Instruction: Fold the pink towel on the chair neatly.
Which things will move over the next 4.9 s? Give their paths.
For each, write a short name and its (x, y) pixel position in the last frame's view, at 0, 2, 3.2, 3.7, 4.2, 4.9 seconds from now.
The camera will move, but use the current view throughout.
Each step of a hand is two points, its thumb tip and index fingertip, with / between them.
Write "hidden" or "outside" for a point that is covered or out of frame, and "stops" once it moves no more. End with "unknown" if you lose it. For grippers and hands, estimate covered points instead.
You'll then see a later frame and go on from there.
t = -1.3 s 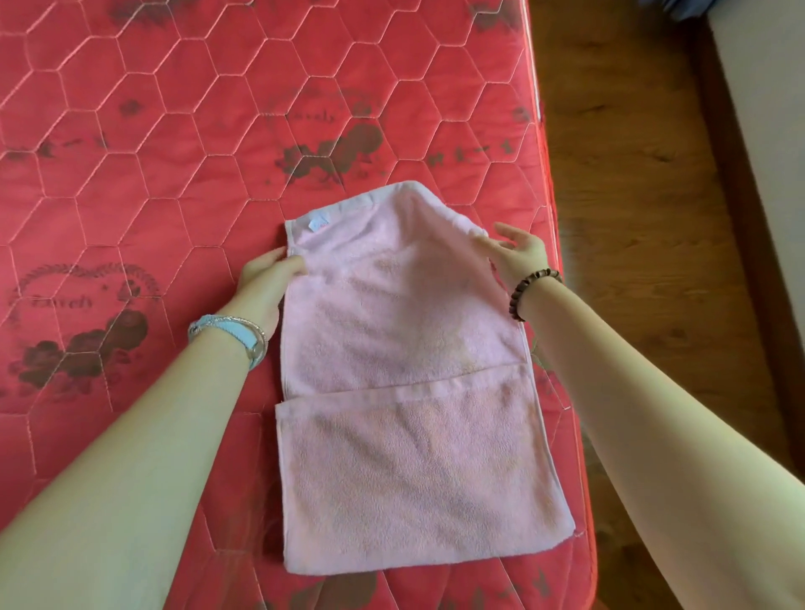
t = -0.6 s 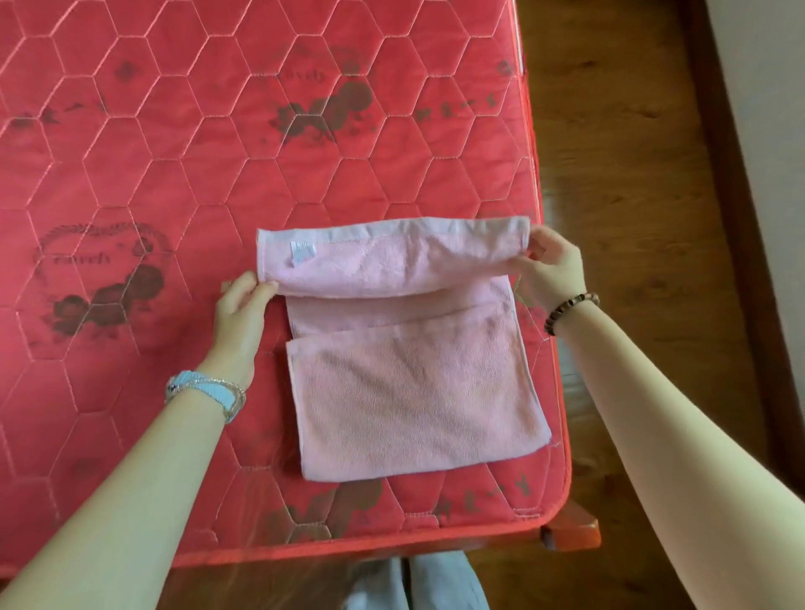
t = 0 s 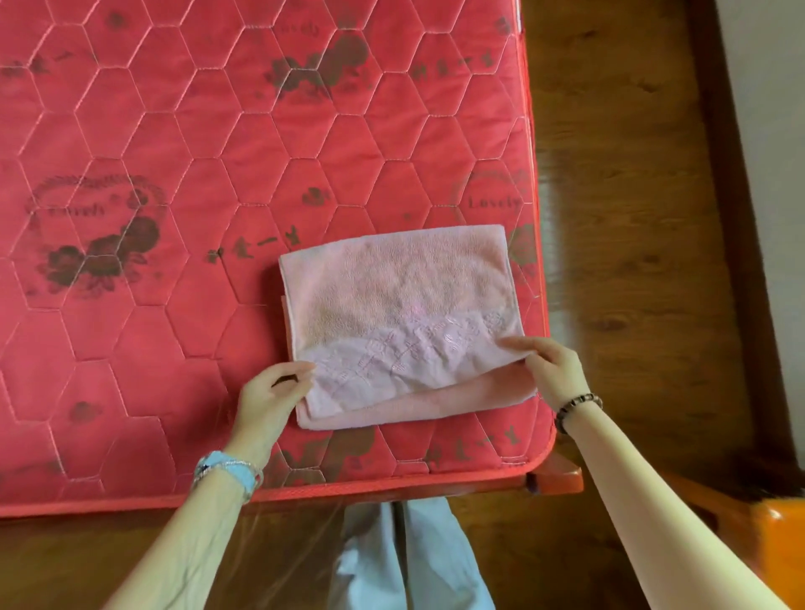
pink towel: (405, 327) hidden (339, 296) (338, 296) (339, 294) (365, 281)

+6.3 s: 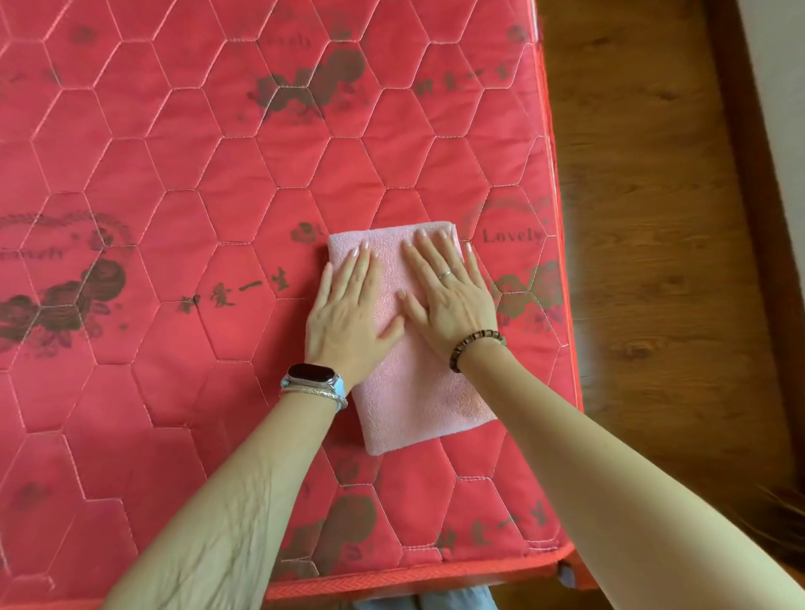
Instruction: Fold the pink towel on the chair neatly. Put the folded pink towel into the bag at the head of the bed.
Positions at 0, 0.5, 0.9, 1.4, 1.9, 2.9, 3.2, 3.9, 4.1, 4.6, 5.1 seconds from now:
right hand: (404, 288)/(410, 242) (411, 332)/(412, 285) unknown

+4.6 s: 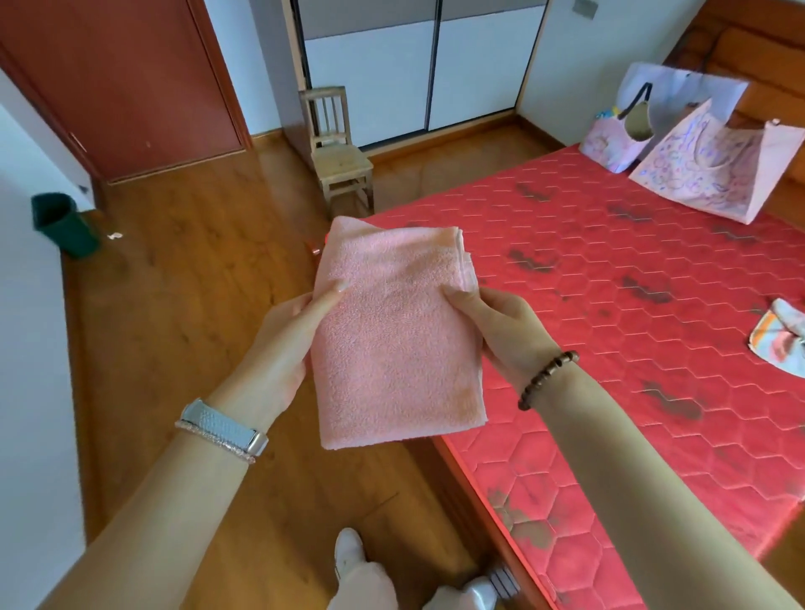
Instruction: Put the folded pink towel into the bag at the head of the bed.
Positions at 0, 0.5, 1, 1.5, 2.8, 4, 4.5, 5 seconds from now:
pink towel: (396, 333) (259, 314) (216, 266) (224, 196) (154, 85) (210, 13) (247, 15) (309, 13)
left hand: (350, 279)/(350, 286) (195, 264)/(211, 274) (154, 232)/(158, 242) (171, 168)/(176, 177) (116, 59)/(122, 68) outside outside/(244, 4) outside/(312, 4)
right hand: (443, 286)/(440, 309) (300, 268)/(303, 287) (244, 221)/(253, 245) (246, 151)/(259, 185) (180, 61)/(180, 75) (236, 5)/(234, 7) (267, 4)/(267, 19) (328, 2)/(329, 26)

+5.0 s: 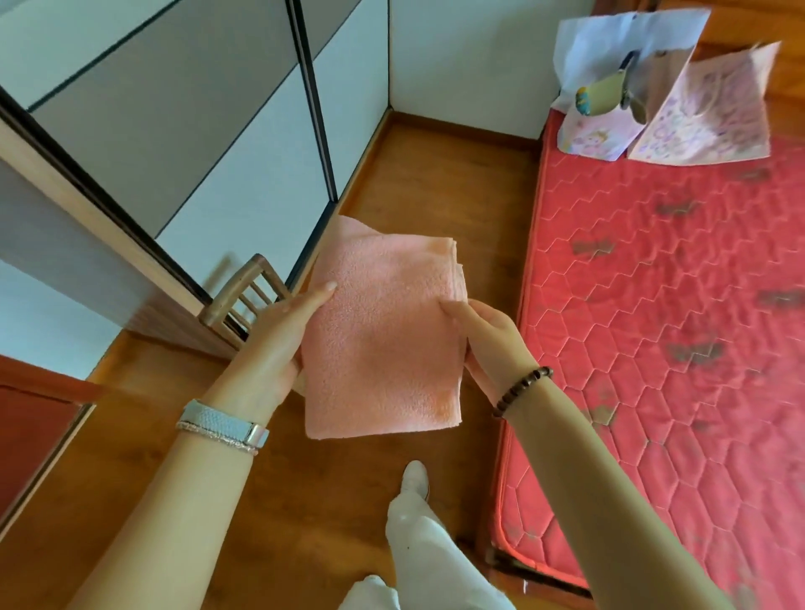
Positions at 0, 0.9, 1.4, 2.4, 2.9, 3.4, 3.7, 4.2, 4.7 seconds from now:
pink towel: (384, 332) (517, 148) (527, 68) (570, 19) (573, 3) outside (579, 8) (592, 34) (588, 65)
left hand: (339, 279)/(337, 286) (496, 96)/(498, 110) (515, 22)/(514, 41) outside outside outside outside (602, 11)/(596, 25) (599, 47)/(593, 60)
right hand: (439, 296)/(437, 322) (575, 113)/(554, 165) (571, 49)/(565, 75) (605, 13)/(592, 32) outside/(596, 11) outside/(589, 3) (603, 4)/(596, 22) (612, 39)/(605, 51) (606, 72)/(597, 83)

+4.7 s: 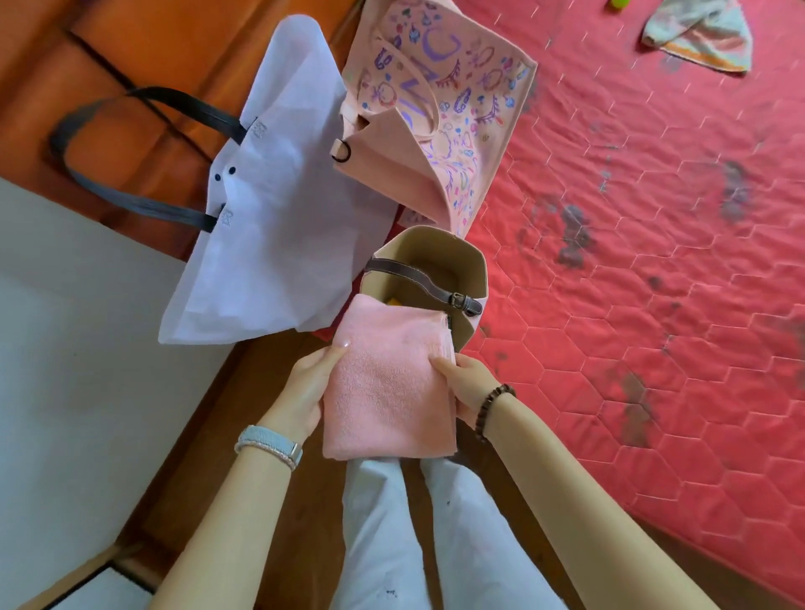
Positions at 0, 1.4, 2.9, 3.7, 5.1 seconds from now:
pink towel: (390, 381) (406, 322) (416, 315) (415, 315) (415, 340)
left hand: (351, 342)/(360, 347) (377, 305)/(379, 299) (392, 313)/(407, 308) (390, 336)/(395, 319) (371, 235)/(421, 175)
right hand: (429, 355)/(427, 362) (446, 340)/(443, 321) (427, 347)/(429, 335) (428, 367)/(425, 342) outside/(771, 325)

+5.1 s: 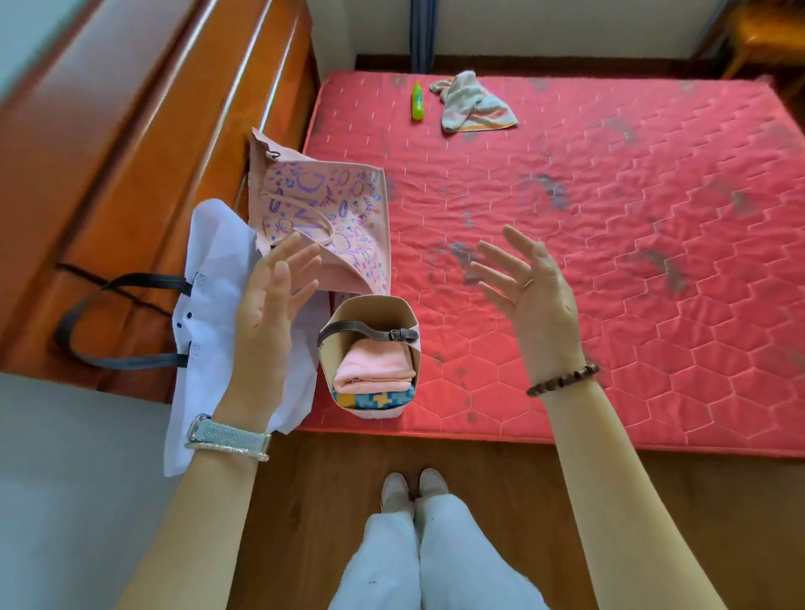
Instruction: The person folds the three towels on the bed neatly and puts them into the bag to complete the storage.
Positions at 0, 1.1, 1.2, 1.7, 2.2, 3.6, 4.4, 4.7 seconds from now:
left hand: (287, 263)/(304, 235) outside outside outside outside outside outside outside
right hand: (532, 245)/(502, 232) outside outside outside unknown

